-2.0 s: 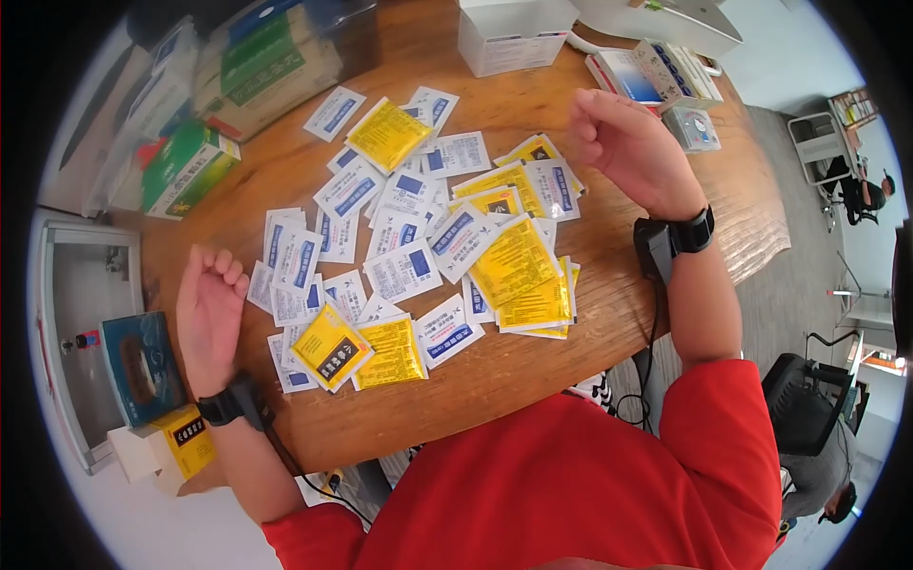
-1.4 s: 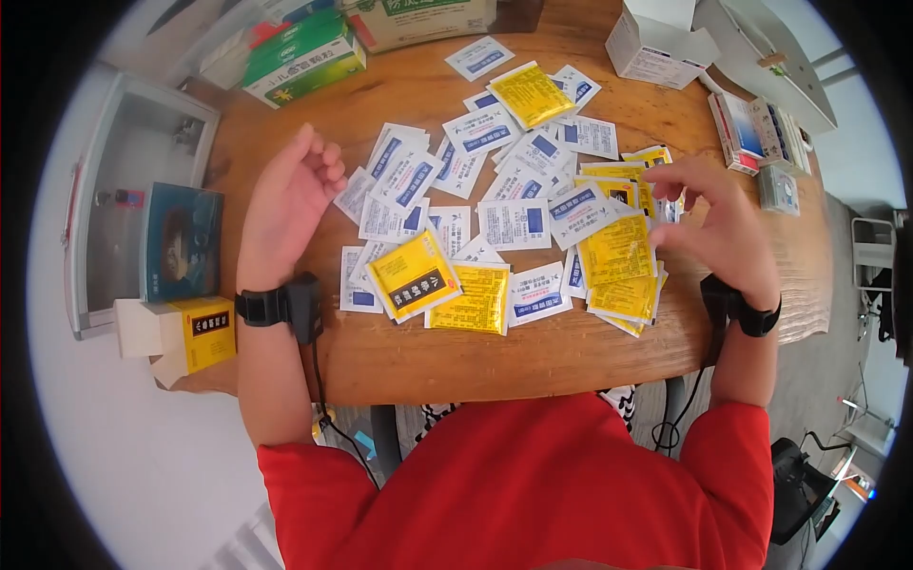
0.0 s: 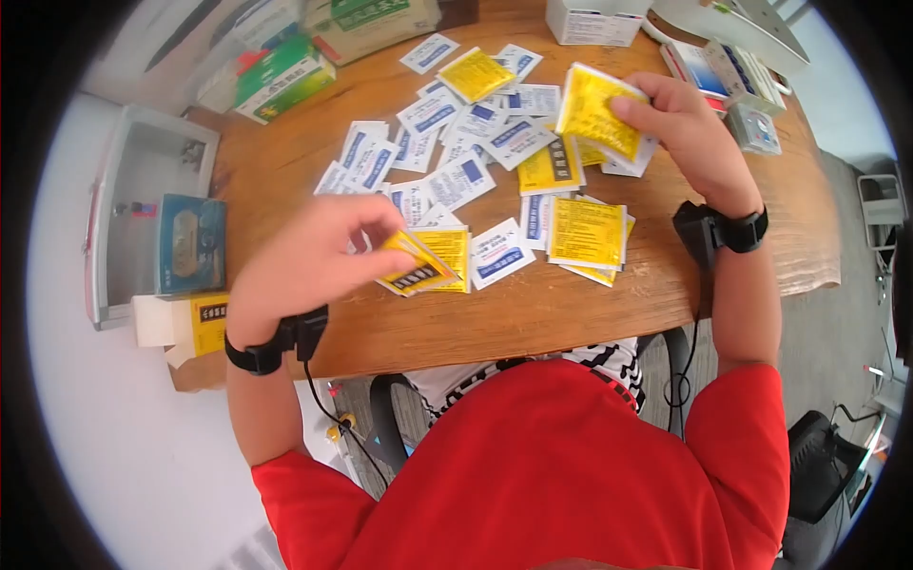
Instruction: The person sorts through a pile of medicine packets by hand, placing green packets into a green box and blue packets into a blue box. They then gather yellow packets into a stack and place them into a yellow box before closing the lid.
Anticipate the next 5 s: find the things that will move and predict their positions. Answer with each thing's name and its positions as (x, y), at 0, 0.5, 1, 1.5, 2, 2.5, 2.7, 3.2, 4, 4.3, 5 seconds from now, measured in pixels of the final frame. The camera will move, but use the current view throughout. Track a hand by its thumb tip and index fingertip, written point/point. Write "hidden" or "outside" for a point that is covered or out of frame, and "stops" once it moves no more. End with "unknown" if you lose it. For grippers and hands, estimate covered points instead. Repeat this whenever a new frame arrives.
stack of yellow packets: (414, 264) (437, 282) (424, 260) (331, 166) (422, 161) (438, 179) (443, 185) (435, 195) (440, 182) (433, 180) (425, 172)
yellow packet: (602, 110) (581, 147) (615, 84) (607, 251) (605, 262) (592, 181) (560, 134) (462, 157) (465, 177) (470, 136) (463, 127)
left hand: (406, 265)/(392, 250) (430, 297)/(424, 244) (412, 281)/(408, 211) (351, 170)/(348, 152) (422, 152)/(443, 123) (417, 141)/(460, 126) (396, 125)/(475, 138) (345, 123)/(470, 128) (359, 130)/(464, 134) (385, 135)/(459, 130) (430, 168)/(454, 134)
right hand: (614, 99)/(601, 102) (590, 144)/(589, 135) (628, 77)/(631, 75) (614, 241)/(616, 214) (613, 243)/(618, 218) (589, 177)/(603, 155) (558, 122)/(573, 95) (451, 132)/(445, 102) (466, 145)/(489, 122) (480, 111)/(494, 109) (470, 92)/(481, 97)

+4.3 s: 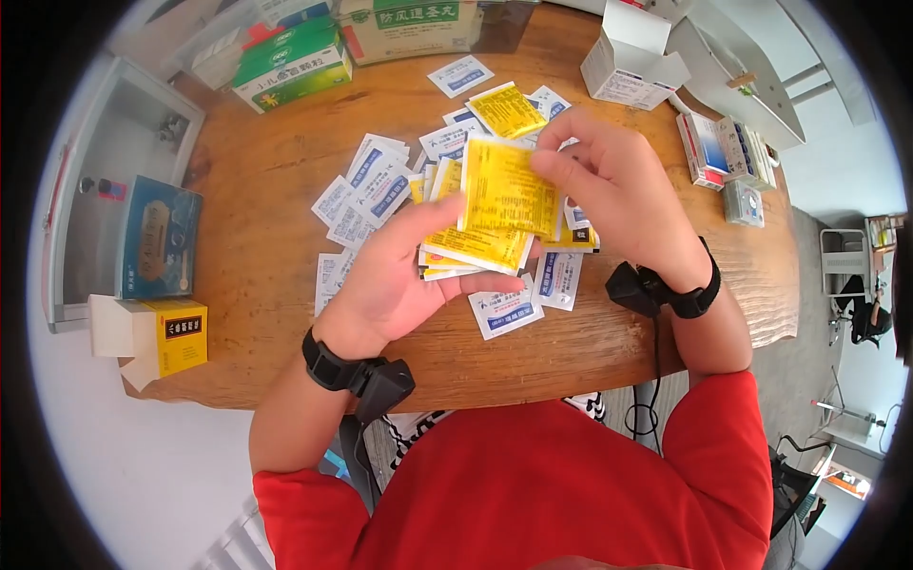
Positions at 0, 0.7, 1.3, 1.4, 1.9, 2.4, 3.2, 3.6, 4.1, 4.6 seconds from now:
stack of yellow packets: (471, 231) (463, 220) (461, 223) (461, 222) (447, 193) (445, 202) (463, 211) stops
yellow packet: (511, 187) (508, 178) (516, 199) (516, 196) (477, 191) (530, 142) (475, 210) stops
left hand: (437, 175)/(507, 182) (484, 225)/(502, 186) (492, 245)/(507, 188) (494, 245)/(508, 192) (431, 169)/(466, 157) (379, 149)/(468, 146) (480, 215)/(492, 178) (480, 215)/(493, 181) (476, 214)/(489, 183) (458, 188)/(479, 169)
right hand: (537, 170)/(546, 168) (536, 149)/(541, 154) (525, 180)/(509, 148) (528, 179)/(513, 155) (494, 187)/(515, 204) (540, 136)/(542, 157) (492, 208)/(517, 208) (505, 179)/(514, 178) (524, 170)/(529, 167) (522, 152)/(527, 159)

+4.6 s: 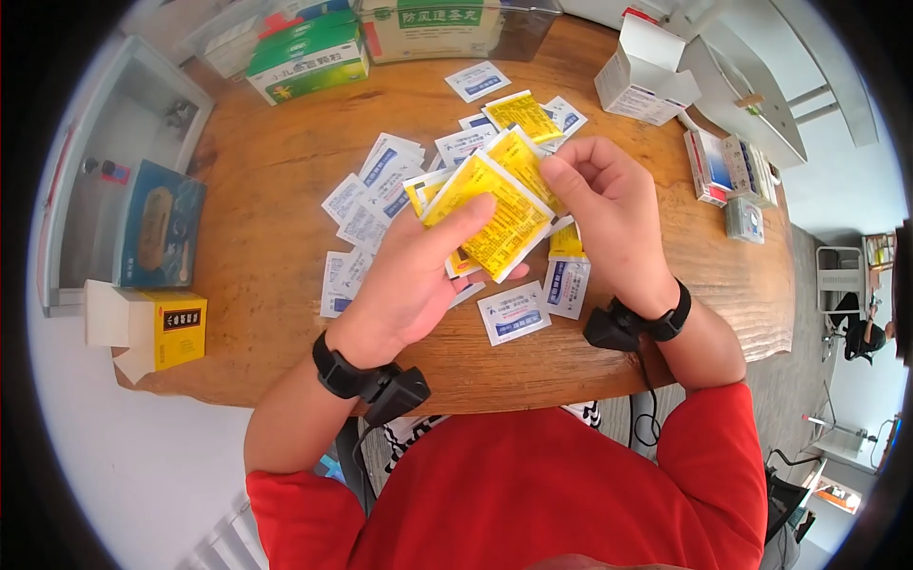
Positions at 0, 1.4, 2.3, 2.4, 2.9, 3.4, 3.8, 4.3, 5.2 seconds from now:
yellow medicine box: (158, 329) (158, 329) (158, 329) (158, 329) (158, 329) (158, 325) (156, 325) (356, 177) (531, 180)
stack of yellow packets: (485, 214) (477, 239) (516, 284) (512, 287) (500, 278) (555, 198) (660, 129) (717, 132) (607, 143)
yellow packet: (488, 215) (481, 242) hidden hidden hidden hidden hidden hidden hidden
left hand: (480, 193)/(498, 175) (502, 234)/(517, 195) (507, 324)/(519, 194) (505, 332)/(521, 190) (177, 312)/(127, 291) (158, 351)/(118, 352) (160, 357)/(124, 362) (377, 269)/(257, 193) (535, 239)/(510, 127)
right hand: (542, 161)/(546, 169) (518, 216)/(510, 179) (530, 325)/(497, 266) (522, 321)/(487, 269) (520, 305)/(491, 255) (561, 232)/(549, 185) (669, 147)/(642, 110) (731, 160)/(701, 102) (611, 167)/(632, 75)

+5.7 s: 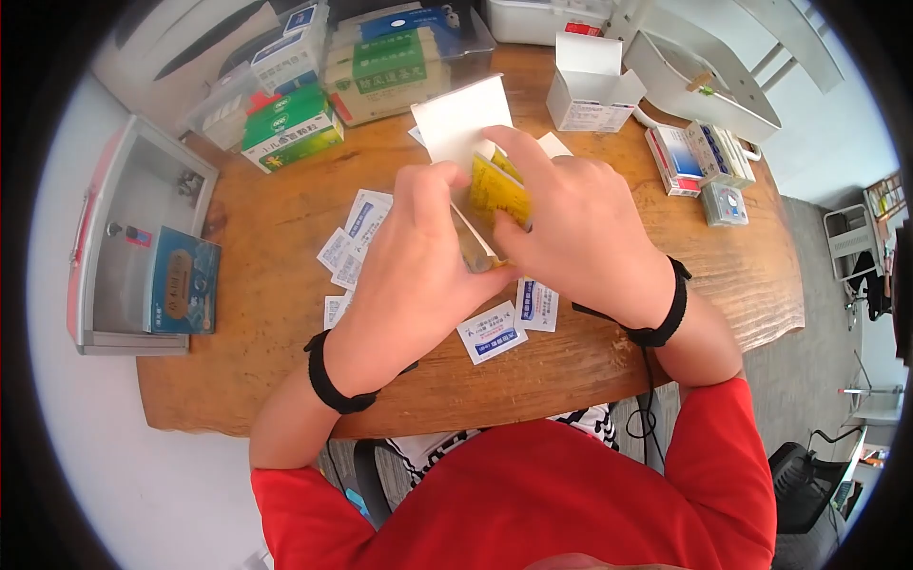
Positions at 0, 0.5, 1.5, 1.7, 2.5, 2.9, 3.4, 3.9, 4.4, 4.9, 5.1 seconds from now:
yellow medicine box: (482, 192) (500, 207) (315, 176) (308, 176) (318, 178) (315, 179) stops
stack of yellow packets: (499, 192) (493, 226) (289, 184) (283, 184) (294, 187) (291, 185) (296, 189) (301, 198) (309, 192) stops
small stack of yellow packets: (546, 260) (546, 260) (546, 260) (546, 260) (546, 260) (546, 260) (560, 234) (586, 198) (547, 206) (471, 191) (449, 208)
left hand: (503, 265)/(456, 176) (498, 270)/(473, 172) (312, 206)/(262, 154) (304, 204)/(254, 158) (314, 206)/(266, 157) (309, 207)/(257, 159) (314, 209)/(261, 161) (312, 221)/(263, 154) (239, 210)/(204, 184) (448, 195)/(476, 191) (433, 199)/(458, 192)
right hand: (516, 212)/(494, 139) (552, 172)/(533, 114) (570, 261)/(568, 223) (575, 267)/(575, 238) (607, 263)/(606, 228) (592, 251)/(622, 192) (565, 242)/(564, 181) (591, 178)/(574, 174) (557, 181)/(537, 173) (518, 150)/(490, 165) (557, 153)/(538, 153)

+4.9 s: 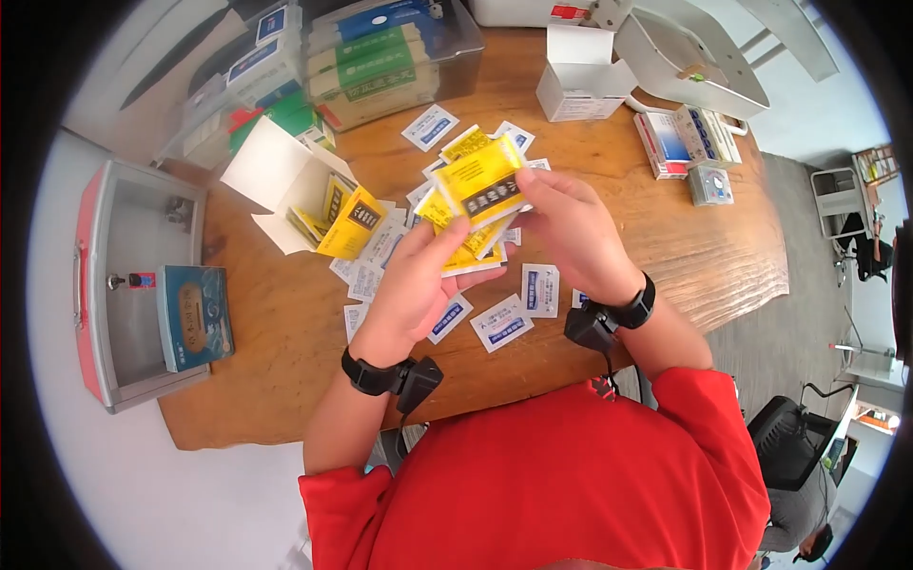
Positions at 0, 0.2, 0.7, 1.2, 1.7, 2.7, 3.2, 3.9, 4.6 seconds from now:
small stack of yellow packets: (475, 199) (453, 215) (462, 234) (441, 218) (476, 239) (479, 248) (496, 244) (507, 260) (492, 272)
left hand: (458, 214)/(481, 201) (443, 217)/(463, 202) (455, 236)/(447, 206) (398, 217)/(438, 186) (413, 213)/(454, 194) (448, 231)/(463, 212) (455, 227)/(474, 218) (480, 244)/(497, 239) (501, 284)/(509, 252)
right hand: (522, 167)/(494, 180) (557, 164)/(538, 162) (500, 249)/(492, 236) (545, 191)/(533, 187) (510, 243)/(504, 241) (543, 239)/(505, 216) (529, 221)/(525, 227) (555, 243)/(535, 196) (511, 167)/(487, 151)

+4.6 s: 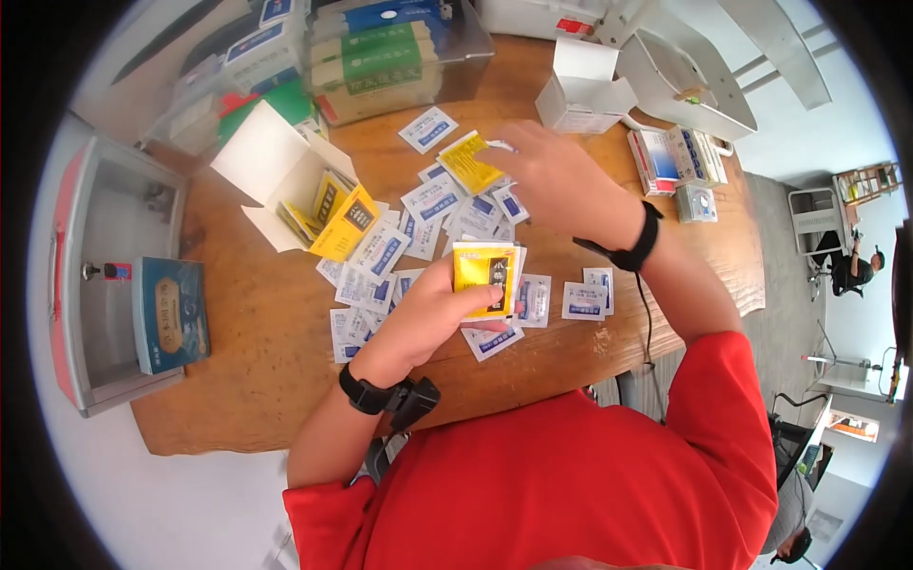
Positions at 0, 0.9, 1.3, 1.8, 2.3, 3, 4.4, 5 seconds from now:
small stack of yellow packets: (485, 281) (456, 239) (471, 260) (490, 278) (493, 288) (493, 289) (503, 278) (499, 277)
left hand: (499, 293)/(505, 262) (461, 237)/(476, 222) (494, 282)/(491, 241) (498, 295)/(485, 262) (498, 307)/(488, 277) (494, 308)/(488, 277) (273, 273)/(243, 198) (280, 260)/(281, 237)
right hand: (514, 176)/(492, 158) (482, 259)/(485, 254) (493, 254)/(475, 199) (506, 293)/(490, 252) (506, 301)/(498, 268) (504, 302)/(497, 269) (520, 294)/(521, 264) (513, 293)/(514, 265)

